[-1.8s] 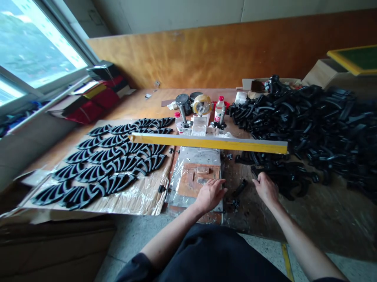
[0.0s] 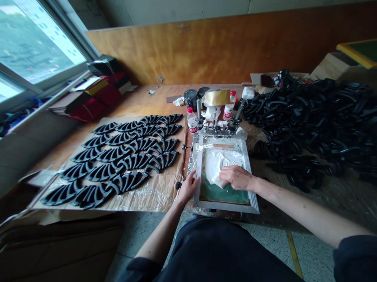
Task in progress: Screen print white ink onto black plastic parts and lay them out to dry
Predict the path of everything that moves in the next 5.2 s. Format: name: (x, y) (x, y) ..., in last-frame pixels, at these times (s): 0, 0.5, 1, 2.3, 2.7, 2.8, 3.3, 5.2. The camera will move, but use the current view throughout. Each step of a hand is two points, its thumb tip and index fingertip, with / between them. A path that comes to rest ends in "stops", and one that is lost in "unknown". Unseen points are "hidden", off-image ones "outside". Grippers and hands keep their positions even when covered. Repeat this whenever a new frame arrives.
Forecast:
aluminium screen printing frame: (224, 174) (225, 174) (249, 134) (250, 135) (230, 171) (227, 175) (225, 174) (248, 139)
ink-covered squeegee: (223, 179) (219, 161) (218, 120) (218, 120) (218, 120) (218, 120) (221, 176) (220, 120)
curved black plastic part: hidden hidden hidden (216, 171) hidden hidden hidden (167, 181)
curved black plastic part: hidden hidden hidden (266, 183) hidden hidden hidden (262, 172)
left hand: (198, 178)/(196, 171) (199, 177)/(196, 170) (187, 136)/(194, 134) (183, 141)/(189, 143) (193, 164)/(197, 163) (198, 174)/(196, 167) (199, 178)/(196, 170) (172, 183)/(171, 189)
right hand: (227, 178)/(223, 181) (218, 167)/(213, 162) (237, 159)/(239, 158) (223, 172)/(213, 169) unknown

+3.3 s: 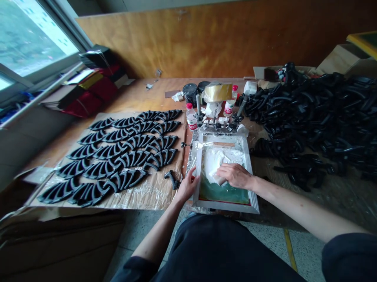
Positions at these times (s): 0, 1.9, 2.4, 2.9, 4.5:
aluminium screen printing frame: (224, 172) (249, 136) (254, 131) (227, 171) (251, 146)
ink-covered squeegee: (221, 177) (214, 120) stops
curved black plastic part: hidden (264, 171) (216, 170) hidden (220, 173)
left hand: (198, 177)/(196, 168) (171, 182)/(170, 188) (179, 136)/(186, 139) (195, 172)/(196, 165) (184, 137)/(193, 136)
right hand: (225, 173)/(220, 177) (258, 177)/(262, 176) (217, 171)/(212, 169) (253, 150)/(251, 146) (255, 136)/(252, 138)

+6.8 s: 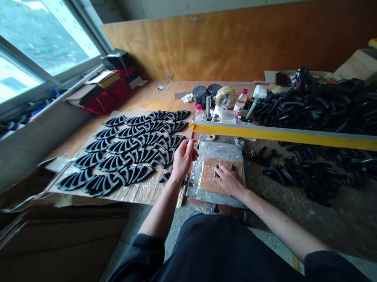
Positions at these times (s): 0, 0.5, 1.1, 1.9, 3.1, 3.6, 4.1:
aluminium screen printing frame: (271, 134) (239, 171) (229, 174) (236, 172) (264, 136) (262, 130) (233, 172)
ink-covered squeegee: (228, 117) (228, 117) (229, 177) (228, 116) stops
curved black plastic part: (220, 170) hidden hidden hidden (162, 182) (163, 182) (165, 183)
curved black plastic part: hidden hidden hidden hidden (270, 173) (221, 171) hidden
left hand: (192, 140)/(197, 143) (195, 158)/(204, 160) (203, 176)/(202, 169) (198, 161)/(203, 161) (166, 181)/(167, 193) (187, 126)/(198, 130) (197, 167)/(204, 167)

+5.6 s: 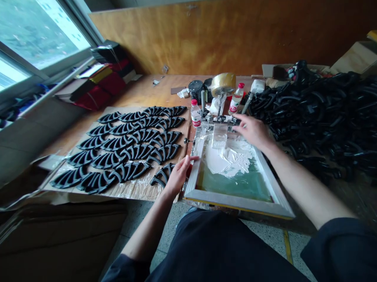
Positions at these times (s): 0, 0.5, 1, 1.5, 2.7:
aluminium screen printing frame: (232, 167) (260, 129) stops
curved black plastic part: hidden (219, 166) (153, 184) (155, 181) (143, 181)
curved black plastic part: hidden (265, 169) (266, 168) (239, 160) (221, 166)
cardboard sheet with rows of black parts: (124, 151) (124, 151) (124, 151) (124, 151) (56, 137)
left hand: (190, 157)/(197, 157) (204, 149)/(210, 150) (159, 182)/(167, 185) (157, 179)/(155, 184) (148, 189)/(146, 183)
right hand: (236, 128)/(236, 116) (224, 167)/(227, 169) (270, 164)/(265, 163) (241, 164)/(239, 158) (179, 153)/(181, 149)

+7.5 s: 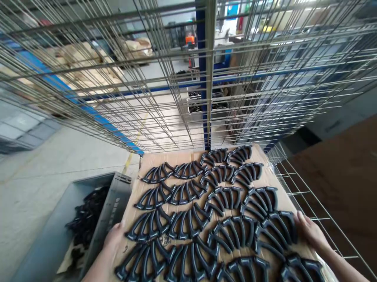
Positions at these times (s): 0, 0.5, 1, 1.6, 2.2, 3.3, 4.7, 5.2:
hinged wire rack shelf: (200, 102) (201, 95) (212, 94) (224, 220) (216, 225) outside stops
plain taped cardboard sheet: (342, 184) (342, 184) (342, 184) (342, 184) (342, 184) outside hidden hidden
left hand: (127, 218)/(128, 223) (146, 139)/(143, 124) unknown

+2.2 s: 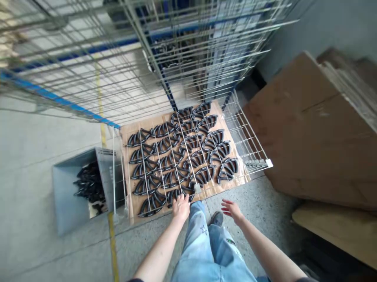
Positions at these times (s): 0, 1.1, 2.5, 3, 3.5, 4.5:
hinged wire rack shelf: (186, 157) (227, 158) (227, 158) (227, 158) (227, 158) hidden
plain taped cardboard sheet: (312, 137) (358, 143) hidden hidden hidden hidden
left hand: (188, 203)/(188, 197) (243, 195)/(238, 196) outside/(285, 270) outside outside unknown
right hand: (223, 203)/(222, 200) outside unknown

